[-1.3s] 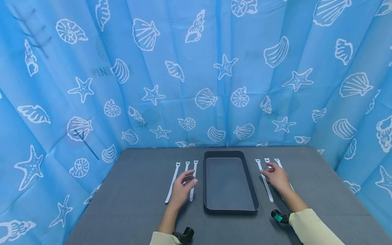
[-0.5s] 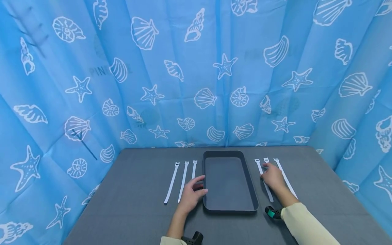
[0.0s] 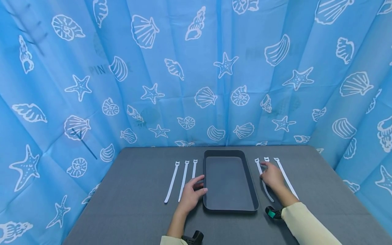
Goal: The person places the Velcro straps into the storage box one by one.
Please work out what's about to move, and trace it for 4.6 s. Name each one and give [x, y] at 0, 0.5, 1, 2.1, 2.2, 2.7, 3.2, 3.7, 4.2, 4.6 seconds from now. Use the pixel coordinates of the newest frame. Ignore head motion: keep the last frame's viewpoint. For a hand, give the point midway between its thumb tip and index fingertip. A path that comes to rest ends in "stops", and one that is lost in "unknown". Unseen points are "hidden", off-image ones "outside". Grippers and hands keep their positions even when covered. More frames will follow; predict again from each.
white Velcro strap: [263, 180] [263, 181] [258, 169] [223, 172] [224, 175] [226, 177] [227, 177] [221, 178] [215, 178] [212, 178]
right hand: [266, 170] [263, 170] [256, 155] [226, 158] [227, 161] [228, 165] [229, 167] [226, 169] [220, 168] [216, 169]

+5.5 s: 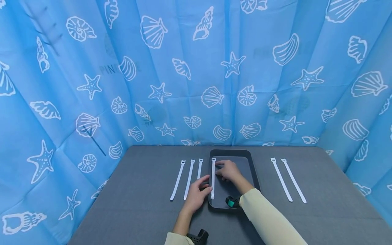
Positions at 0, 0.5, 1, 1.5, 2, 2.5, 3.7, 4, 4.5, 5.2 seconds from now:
white Velcro strap: [281, 178] [281, 178] [281, 178] [281, 178] [281, 178] [281, 178] [280, 179] [280, 179] [276, 182] [264, 172]
right hand: [220, 168] [226, 167] [236, 164] [248, 161] [268, 164] [278, 168] [284, 173] [282, 173] [276, 175] [264, 162]

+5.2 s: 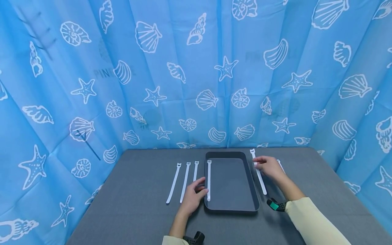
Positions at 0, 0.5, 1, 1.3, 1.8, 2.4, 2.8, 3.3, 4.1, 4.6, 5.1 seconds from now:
white Velcro strap: [258, 172] [243, 167] [232, 171] [227, 174] [226, 178] [226, 177] [227, 177] [222, 178] [216, 180] stops
right hand: [259, 163] [244, 158] [234, 163] [230, 166] [228, 169] [230, 169] [231, 168] [226, 168] [220, 169] stops

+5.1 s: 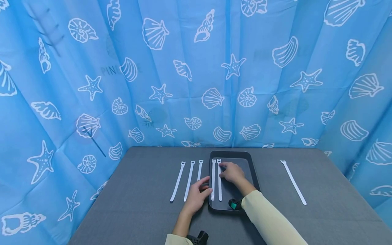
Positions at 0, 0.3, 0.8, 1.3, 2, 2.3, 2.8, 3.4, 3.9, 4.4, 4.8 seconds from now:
white Velcro strap: [293, 182] [293, 182] [293, 182] [293, 182] [293, 182] [293, 182] [293, 182] [294, 182] [294, 182] [290, 186] [285, 186]
right hand: [224, 169] [224, 168] [226, 165] [238, 160] [261, 163] [269, 166] [282, 170] [293, 172] [297, 175] [292, 174] [284, 174]

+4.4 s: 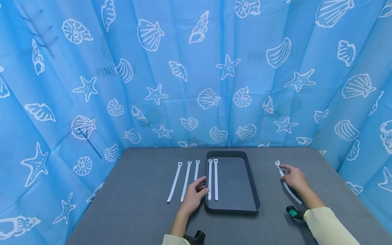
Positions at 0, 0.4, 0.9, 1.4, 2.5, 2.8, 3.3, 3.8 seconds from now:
white Velcro strap: [285, 184] [281, 184] [273, 181] [265, 176] [236, 170] [231, 171] [229, 174] [229, 177]
right hand: [287, 172] [279, 172] [271, 166] [260, 159] [234, 156] [231, 157] [232, 159] [231, 162]

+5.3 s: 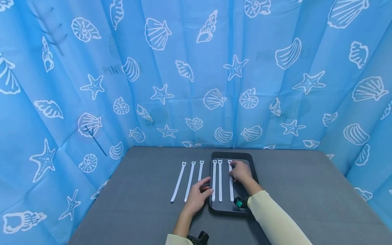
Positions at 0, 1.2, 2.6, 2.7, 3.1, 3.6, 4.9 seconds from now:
right hand: [234, 168] [231, 167] [258, 163] [259, 164] [261, 167] [262, 174] [263, 179]

